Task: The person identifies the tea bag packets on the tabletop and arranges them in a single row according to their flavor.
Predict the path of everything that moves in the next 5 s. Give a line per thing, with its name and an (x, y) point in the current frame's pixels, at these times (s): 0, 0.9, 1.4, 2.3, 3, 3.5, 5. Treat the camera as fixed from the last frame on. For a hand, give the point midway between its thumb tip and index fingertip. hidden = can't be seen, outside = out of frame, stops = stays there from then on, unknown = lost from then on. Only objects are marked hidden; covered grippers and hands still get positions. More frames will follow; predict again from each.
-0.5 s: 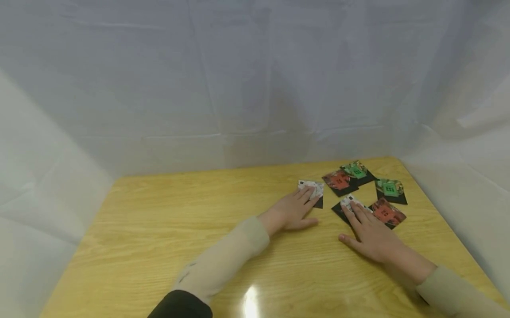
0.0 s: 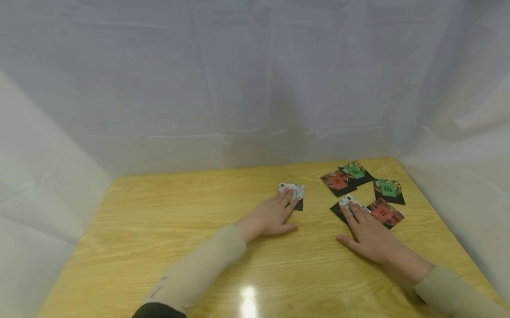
white tea bag packet: (291, 197) (243, 202) (216, 204) (181, 207) (173, 207) (166, 208) (166, 208)
white tea bag packet: (349, 210) (349, 210) (349, 210) (349, 210) (332, 210) (320, 210) (238, 202)
left hand: (291, 209) (245, 214) (217, 215) (184, 219) (175, 216) stops

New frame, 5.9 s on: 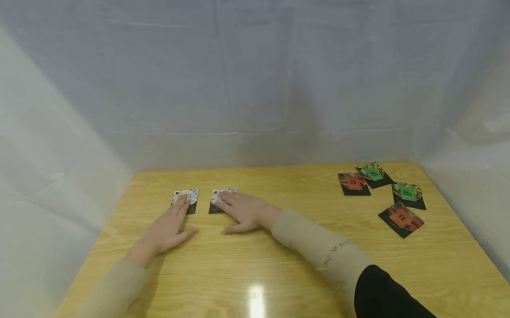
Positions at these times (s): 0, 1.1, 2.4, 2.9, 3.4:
right hand: (213, 213) (212, 209) (272, 177) (308, 176) (330, 185)

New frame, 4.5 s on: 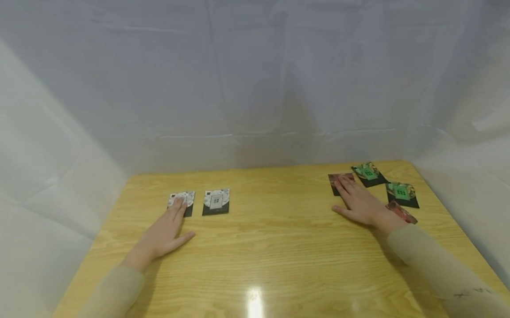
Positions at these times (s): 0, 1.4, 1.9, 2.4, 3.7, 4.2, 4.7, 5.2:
red tea bag packet: (343, 184) (282, 190) (265, 195) (254, 198) stops
right hand: (325, 193) (266, 201) (247, 206) (235, 208) (230, 203) (241, 200) (267, 190) (303, 188)

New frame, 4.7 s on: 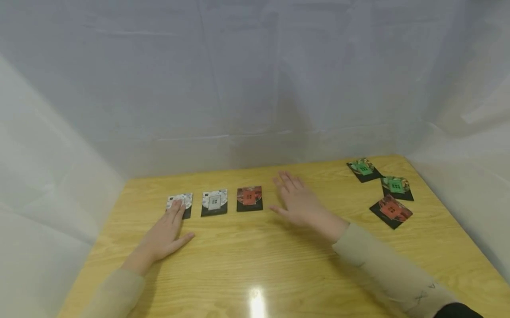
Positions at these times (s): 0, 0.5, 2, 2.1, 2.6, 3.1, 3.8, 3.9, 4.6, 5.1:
red tea bag packet: (391, 211) (391, 211) (391, 210) (391, 211) (389, 210) (373, 205) (346, 196) (343, 195) (311, 190) (293, 192)
right hand: (265, 189) (300, 186) (366, 213) (365, 214) (361, 215) (348, 213) (328, 205) (324, 203) (297, 201) (281, 202)

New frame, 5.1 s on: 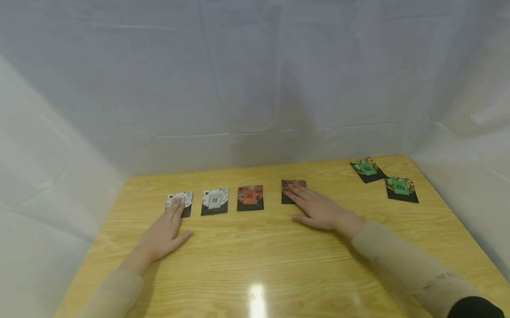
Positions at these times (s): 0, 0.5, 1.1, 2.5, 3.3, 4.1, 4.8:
red tea bag packet: (294, 192) (287, 196) stops
right hand: (282, 202) (275, 207) (273, 208) (299, 185) (331, 174) (348, 174) (342, 176)

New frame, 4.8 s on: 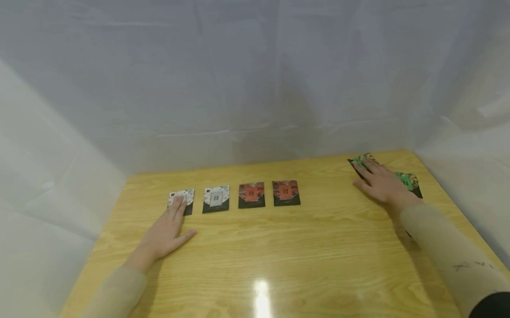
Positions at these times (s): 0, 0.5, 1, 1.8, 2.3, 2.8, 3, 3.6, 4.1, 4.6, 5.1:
green tea bag packet: (366, 165) (357, 169) (346, 175) (332, 187) (327, 189) (322, 191) stops
right hand: (344, 172) (337, 176) (325, 183) (308, 193) unknown

